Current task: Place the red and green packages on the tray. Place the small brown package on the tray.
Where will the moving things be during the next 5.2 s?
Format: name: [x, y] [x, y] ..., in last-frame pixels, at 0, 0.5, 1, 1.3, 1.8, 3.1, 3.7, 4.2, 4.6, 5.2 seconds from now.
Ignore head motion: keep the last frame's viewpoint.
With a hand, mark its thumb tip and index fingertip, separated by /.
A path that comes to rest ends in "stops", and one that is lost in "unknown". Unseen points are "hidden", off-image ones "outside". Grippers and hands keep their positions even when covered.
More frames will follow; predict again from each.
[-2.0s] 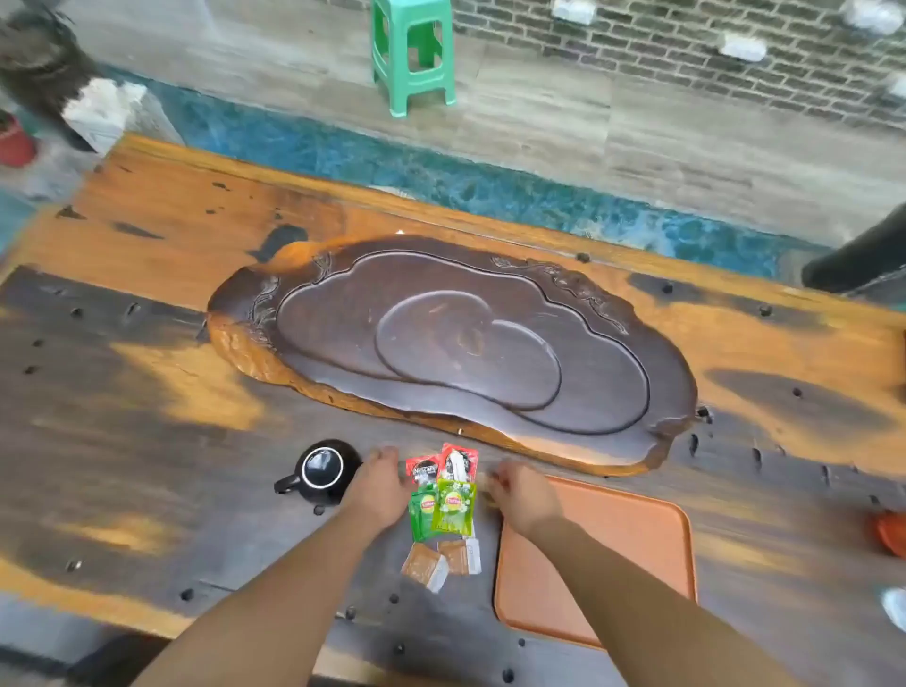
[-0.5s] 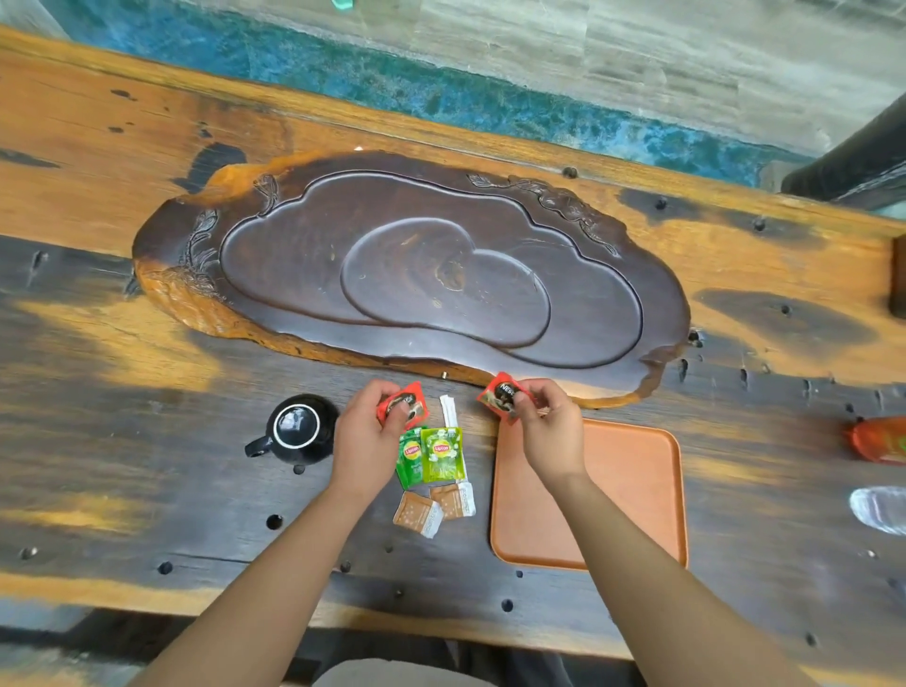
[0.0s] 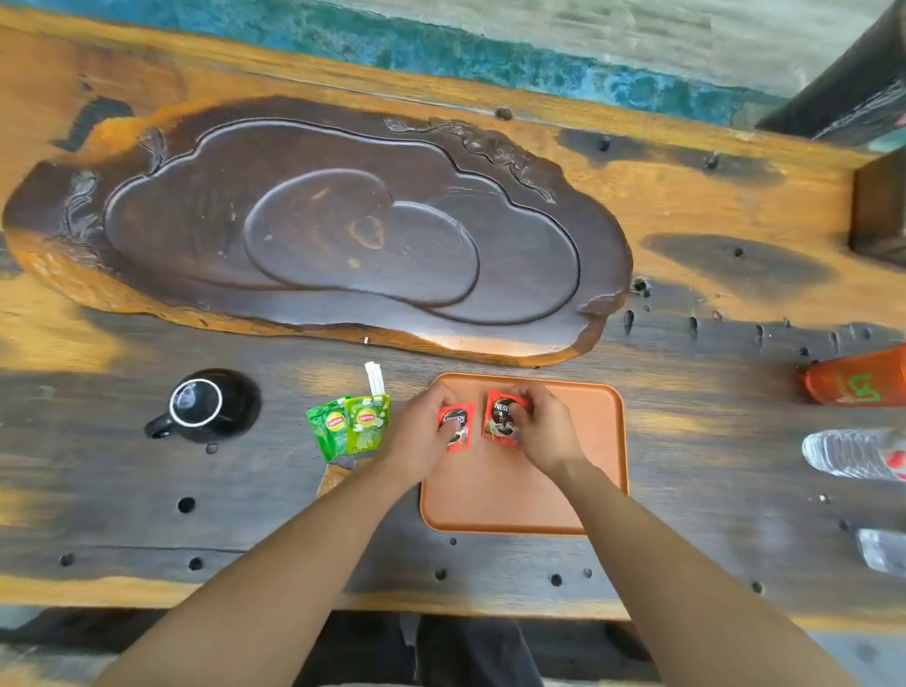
red Nescafe packet: [454, 426] [464, 418] [468, 407] [468, 408] [456, 405] stops
dark green Lipton packet: [328, 428] [328, 428] [328, 428] [328, 428] [333, 421] [435, 460] [460, 462] [463, 461] [464, 460] [455, 462]
light green Lipton packet: [367, 422] [367, 422] [367, 422] [367, 422] [367, 422] [494, 449] [500, 465] stops
left hand: [453, 424]/[455, 410] [460, 439]/[464, 404] [455, 424]/[465, 393] [455, 425]/[466, 392] [337, 421]/[325, 396] [435, 467]/[441, 446] [450, 471]/[455, 439] [454, 488]/[463, 457] [455, 487]/[464, 456] [344, 498]/[344, 464]
right hand: [517, 411]/[510, 400] [512, 434]/[508, 400] [503, 428]/[498, 396] [504, 428]/[500, 396] [418, 431]/[422, 407] [496, 451]/[502, 436] [510, 468]/[516, 440] [504, 488]/[503, 453] [503, 485]/[503, 450] [382, 484]/[390, 463]

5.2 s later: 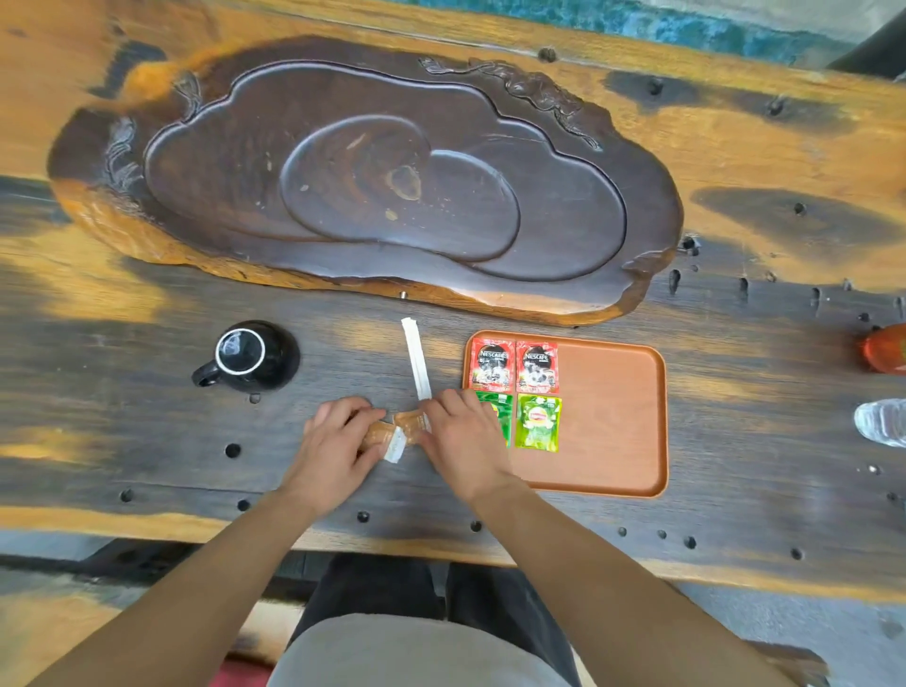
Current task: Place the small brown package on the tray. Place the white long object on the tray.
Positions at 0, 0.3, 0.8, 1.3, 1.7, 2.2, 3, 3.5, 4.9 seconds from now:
small brown packet: [385, 441] [382, 449] [418, 447] [499, 469] [501, 467] [503, 466] [489, 466] stops
small brown packet: [412, 424] [404, 433] [474, 441] [531, 471] [531, 469] [531, 468] [537, 470] stops
long white wrapped stick: [415, 361] [415, 361] [415, 361] [415, 361] [415, 361] [415, 361] [415, 361] [415, 361] [508, 391]
long white wrapped stick: [420, 361] [420, 361] [420, 361] [420, 361] [420, 361] [420, 361] [420, 361] [420, 361] [577, 404]
left hand: [381, 449]/[382, 417] [379, 454]/[369, 445] [419, 452]/[417, 451] [496, 463]/[495, 462] [492, 464]/[490, 454] [491, 476]/[497, 460] [459, 441]/[454, 427] [429, 386]/[404, 382] [503, 405]/[502, 402]
right hand: [419, 436]/[427, 417] [433, 447]/[426, 423] [495, 441]/[485, 438] [547, 468]/[536, 459] [544, 476]/[541, 457] [545, 477]/[540, 464] [523, 459]/[520, 449] [451, 396]/[453, 394] [581, 409]/[575, 412]

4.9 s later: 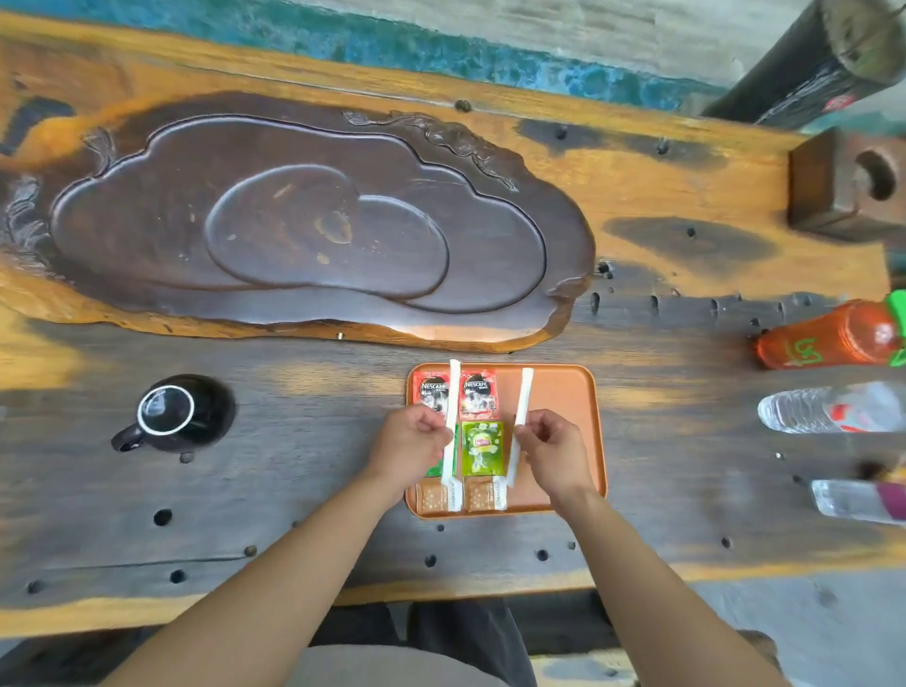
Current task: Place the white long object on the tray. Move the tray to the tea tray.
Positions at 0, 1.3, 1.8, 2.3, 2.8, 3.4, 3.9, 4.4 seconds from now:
long white wrapped stick: [450, 422] [530, 434] [516, 251] stops
long white wrapped stick: [518, 426] [567, 438] [551, 257] stops
orange rectangular tray: [505, 438] [505, 438] [505, 438] [511, 439] [507, 448] [512, 342] [498, 256] [485, 244]
left hand: [447, 435]/[446, 433] [529, 439]/[527, 437] [515, 439]/[518, 439] [414, 463]/[416, 447] [401, 475]/[416, 457] [387, 360]/[400, 342] [384, 265]/[400, 253] [374, 252]/[390, 242]
right hand: [522, 432]/[517, 435] [578, 434]/[584, 438] [605, 428]/[607, 432] [618, 458]/[609, 453] [618, 468]/[609, 466] [631, 375]/[625, 371] [606, 289]/[598, 285] [590, 274]/[583, 270]

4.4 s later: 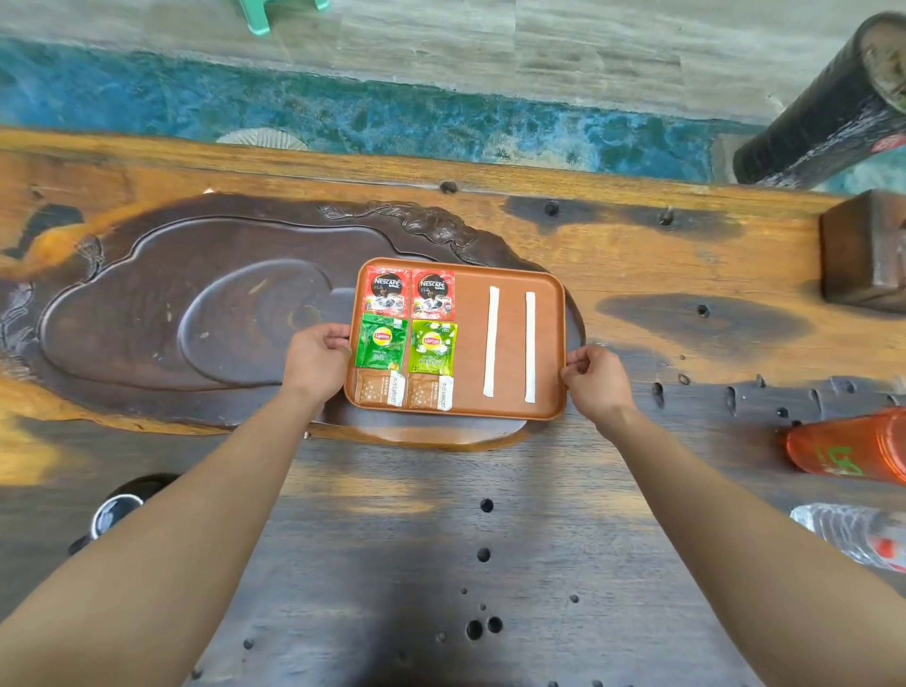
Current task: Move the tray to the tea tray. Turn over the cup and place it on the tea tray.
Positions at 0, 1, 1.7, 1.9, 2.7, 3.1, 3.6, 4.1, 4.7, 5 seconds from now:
black cup with white inside: [130, 510] [130, 510] [130, 510] [143, 516] [189, 517] [228, 519] [227, 509] [216, 501] [220, 460] [255, 387]
left hand: [340, 349]/[357, 338] [301, 443]/[298, 430] [131, 565]/[75, 540] [101, 562]/[78, 532] [118, 545]/[140, 543] [165, 533]/[178, 539] [157, 516]/[181, 498] [171, 511]/[180, 480] [168, 471]/[185, 444] [199, 392]/[218, 371]
right hand: [574, 368]/[568, 362] [494, 488]/[505, 487] [336, 535]/[385, 476] stops

